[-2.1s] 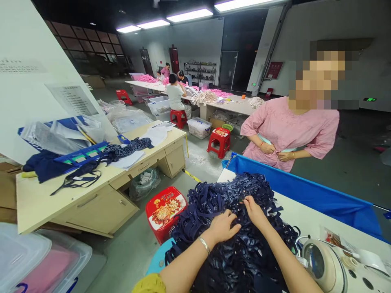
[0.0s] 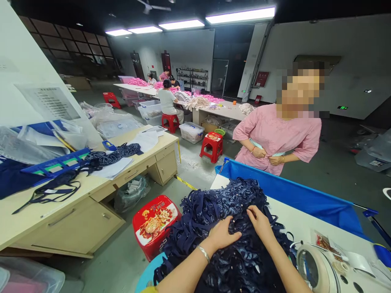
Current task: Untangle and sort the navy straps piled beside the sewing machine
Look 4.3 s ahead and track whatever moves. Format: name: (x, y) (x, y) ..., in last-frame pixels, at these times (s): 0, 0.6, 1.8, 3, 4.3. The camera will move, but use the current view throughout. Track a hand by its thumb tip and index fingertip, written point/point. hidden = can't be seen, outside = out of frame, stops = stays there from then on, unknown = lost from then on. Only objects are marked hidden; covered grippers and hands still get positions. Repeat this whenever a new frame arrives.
left hand: (240, 235)/(232, 216) (239, 234)/(238, 226) (238, 235)/(236, 221) (239, 234)/(239, 223) (241, 235)/(240, 228)
right hand: (248, 212)/(246, 213) (248, 218)/(246, 218) (247, 203)/(245, 202) (246, 201)/(242, 199) (246, 200)/(242, 198)

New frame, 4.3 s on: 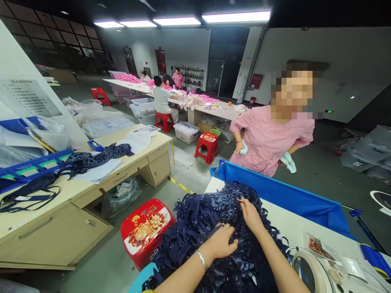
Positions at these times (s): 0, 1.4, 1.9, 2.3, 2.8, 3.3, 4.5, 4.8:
pile of navy straps: (222, 244) (222, 232) (226, 214) (225, 217) (228, 219) (225, 236) stops
right hand: (242, 206)/(238, 204) (239, 198)/(235, 195) (238, 206)/(234, 206) (238, 211)/(234, 213) (240, 212)/(237, 211) (243, 218)/(242, 218) (242, 214)/(240, 215) (244, 218)/(241, 220)

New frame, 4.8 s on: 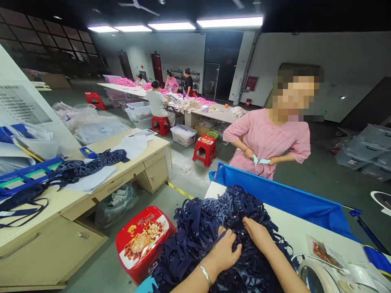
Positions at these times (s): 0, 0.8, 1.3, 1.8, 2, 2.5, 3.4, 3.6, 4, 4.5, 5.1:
pile of navy straps: (225, 246) (226, 245) (226, 245) (227, 227) (227, 225) (225, 244) (225, 244) (225, 243) (226, 244) (228, 243) (225, 247)
left hand: (240, 246)/(237, 245) (240, 246)/(234, 222) (240, 244)/(237, 235) (235, 243)/(232, 230) (234, 240)/(231, 232) (240, 244)/(234, 236) (240, 246)/(234, 242) (240, 248)/(233, 240) (246, 267)/(240, 244) (234, 223)/(231, 222) (232, 239)/(235, 227)
right hand: (245, 224)/(242, 226) (241, 218)/(238, 217) (235, 217)/(233, 218) (231, 206)/(229, 206) (236, 212)/(234, 212) (242, 218)/(239, 219) (231, 206)/(228, 206) (234, 209)/(232, 210) (243, 213)/(241, 212) (245, 213)/(243, 212) (249, 211)/(247, 208)

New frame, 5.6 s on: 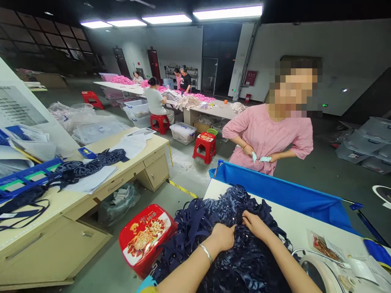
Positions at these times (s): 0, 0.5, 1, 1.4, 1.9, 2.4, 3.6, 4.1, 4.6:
pile of navy straps: (226, 245) (225, 248) (226, 248) (226, 248) (226, 246) (228, 247) (234, 242) (234, 240) (234, 237)
left hand: (234, 236)/(235, 226) (234, 236)/(234, 231) (232, 233)/(228, 221) (233, 234)/(234, 224) (233, 235)/(231, 234) (236, 236)/(233, 234) unknown
right hand: (244, 218)/(243, 221) (237, 216)/(234, 217) (237, 210)/(234, 211) (244, 217)/(242, 221) (231, 203)/(229, 204) (242, 215)/(240, 217) (244, 217)/(243, 219) stops

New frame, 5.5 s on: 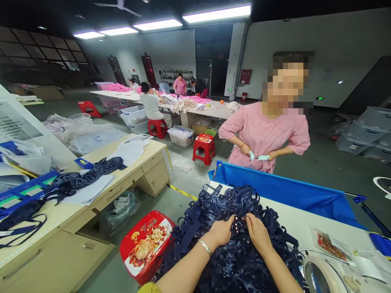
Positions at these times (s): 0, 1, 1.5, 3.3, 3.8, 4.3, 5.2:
left hand: (229, 231)/(233, 218) (231, 234)/(236, 225) (229, 223)/(231, 211) (231, 226)/(231, 213) (236, 220)/(235, 219) (237, 224)/(236, 222) (239, 227)/(231, 227)
right hand: (247, 219)/(244, 216) (242, 210)/(238, 211) (235, 203)/(234, 204) (242, 215)/(239, 213) (245, 219)/(236, 213) (237, 213)/(233, 215) (238, 214)/(236, 216)

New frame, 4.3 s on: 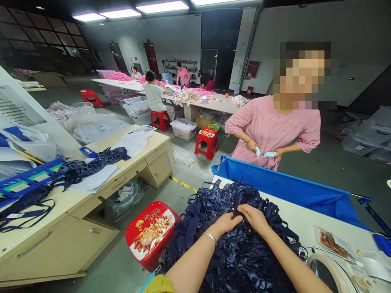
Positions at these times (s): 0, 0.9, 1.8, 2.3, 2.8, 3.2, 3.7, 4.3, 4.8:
pile of navy straps: (232, 240) (232, 240) (231, 233) (232, 232) (231, 231) (232, 231) (231, 232) (232, 234) (232, 237)
left hand: (241, 218)/(239, 216) (243, 221)/(235, 220) (242, 219)/(234, 218) (241, 220)/(235, 219) (241, 220)/(231, 208) (241, 219)/(234, 217) (240, 219)/(233, 216) (242, 220)/(233, 214) (243, 219)/(234, 217)
right hand: (242, 208)/(237, 209) (242, 209)/(240, 210) (241, 204)/(240, 206) (238, 196)/(234, 197) (241, 203)/(239, 204) (240, 205)/(238, 208) (231, 193)/(229, 193) (240, 203)/(237, 203) (235, 204)/(233, 205)

